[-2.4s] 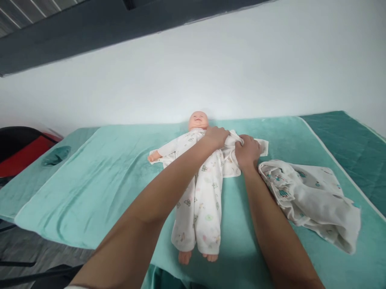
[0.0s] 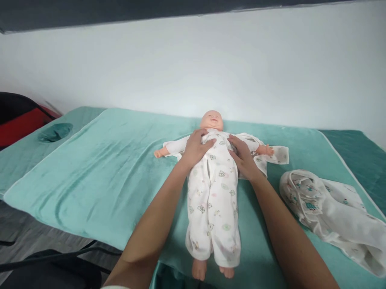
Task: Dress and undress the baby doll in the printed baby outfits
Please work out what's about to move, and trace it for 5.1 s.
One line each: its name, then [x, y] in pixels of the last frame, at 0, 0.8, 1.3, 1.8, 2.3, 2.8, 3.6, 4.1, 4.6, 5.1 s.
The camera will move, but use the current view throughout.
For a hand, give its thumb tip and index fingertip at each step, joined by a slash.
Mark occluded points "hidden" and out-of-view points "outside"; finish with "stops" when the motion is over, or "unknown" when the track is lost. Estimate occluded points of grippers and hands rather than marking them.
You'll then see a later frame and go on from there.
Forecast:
baby doll: [213, 162] [213, 162] [213, 162] [213, 162] [213, 162] [213, 162] [216, 143] stops
pastel printed baby pants: [213, 197] [214, 205] [214, 205] [213, 205] [216, 209] [216, 206] [216, 187] stops
left hand: [214, 141]/[209, 134] [222, 149]/[217, 149] [217, 149]/[207, 153] [197, 149]/[189, 163] [195, 172]/[186, 188] [196, 170]/[195, 160] [202, 155]/[198, 151] [204, 156]/[201, 160] [204, 157]/[198, 165] [202, 155]/[195, 165]
right hand: [228, 151]/[227, 140] [215, 163]/[225, 150] [253, 150]/[248, 159] [230, 182]/[230, 178] [232, 176]/[236, 181] [234, 173]/[236, 175] [230, 168]/[237, 155] [227, 172]/[236, 160] [225, 174]/[232, 171] [226, 186]/[228, 174]

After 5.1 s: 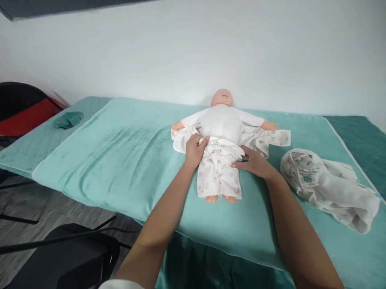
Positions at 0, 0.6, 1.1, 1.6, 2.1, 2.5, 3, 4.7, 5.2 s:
pastel printed baby pants: [220, 168] [220, 174] [222, 177] [220, 180] [219, 186] [219, 190] [222, 194] hidden hidden
left hand: [208, 136]/[202, 146] [207, 159]/[199, 170] [213, 162]/[206, 166] [210, 160]/[206, 166] [208, 181]/[201, 192] [216, 200]/[207, 185] [221, 205]/[210, 192] unknown
right hand: [230, 164]/[232, 154] [235, 158]/[241, 160] [234, 168]/[242, 174] [224, 208]/[229, 172] [223, 198]/[232, 183] [222, 201]/[232, 188] [224, 202]/[233, 192] unknown

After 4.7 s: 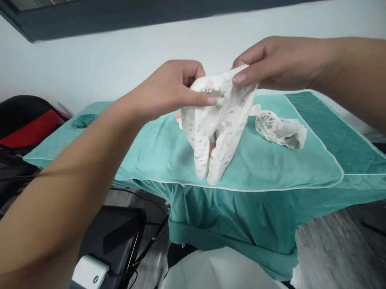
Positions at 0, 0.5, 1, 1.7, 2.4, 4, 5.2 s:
baby doll: [212, 145] [212, 145] [212, 145] [185, 96] [155, 108] stops
pastel printed baby pants: [216, 116] [191, 117] [189, 140] [185, 140] [185, 140] [210, 138] [121, 236]
pastel printed baby shirt: [255, 110] [255, 110] [255, 110] [255, 110] [255, 110] [211, 139] [122, 232]
right hand: [272, 33]/[242, 97] [202, 82]/[200, 95] [199, 114]/[201, 97] [195, 86]/[202, 87] [173, 95]/[178, 97] unknown

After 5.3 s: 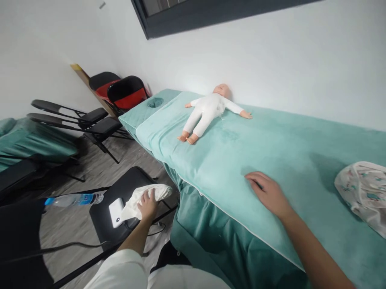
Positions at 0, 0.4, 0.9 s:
left hand: [155, 199]/[153, 189] [147, 189]/[143, 185] [142, 199]/[141, 190]

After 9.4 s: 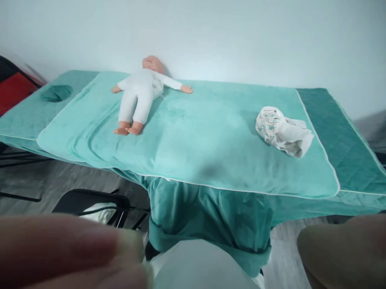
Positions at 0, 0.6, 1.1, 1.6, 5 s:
white baby outfit with teal print: [283, 132] [283, 132] [285, 135] [261, 130] [249, 138]

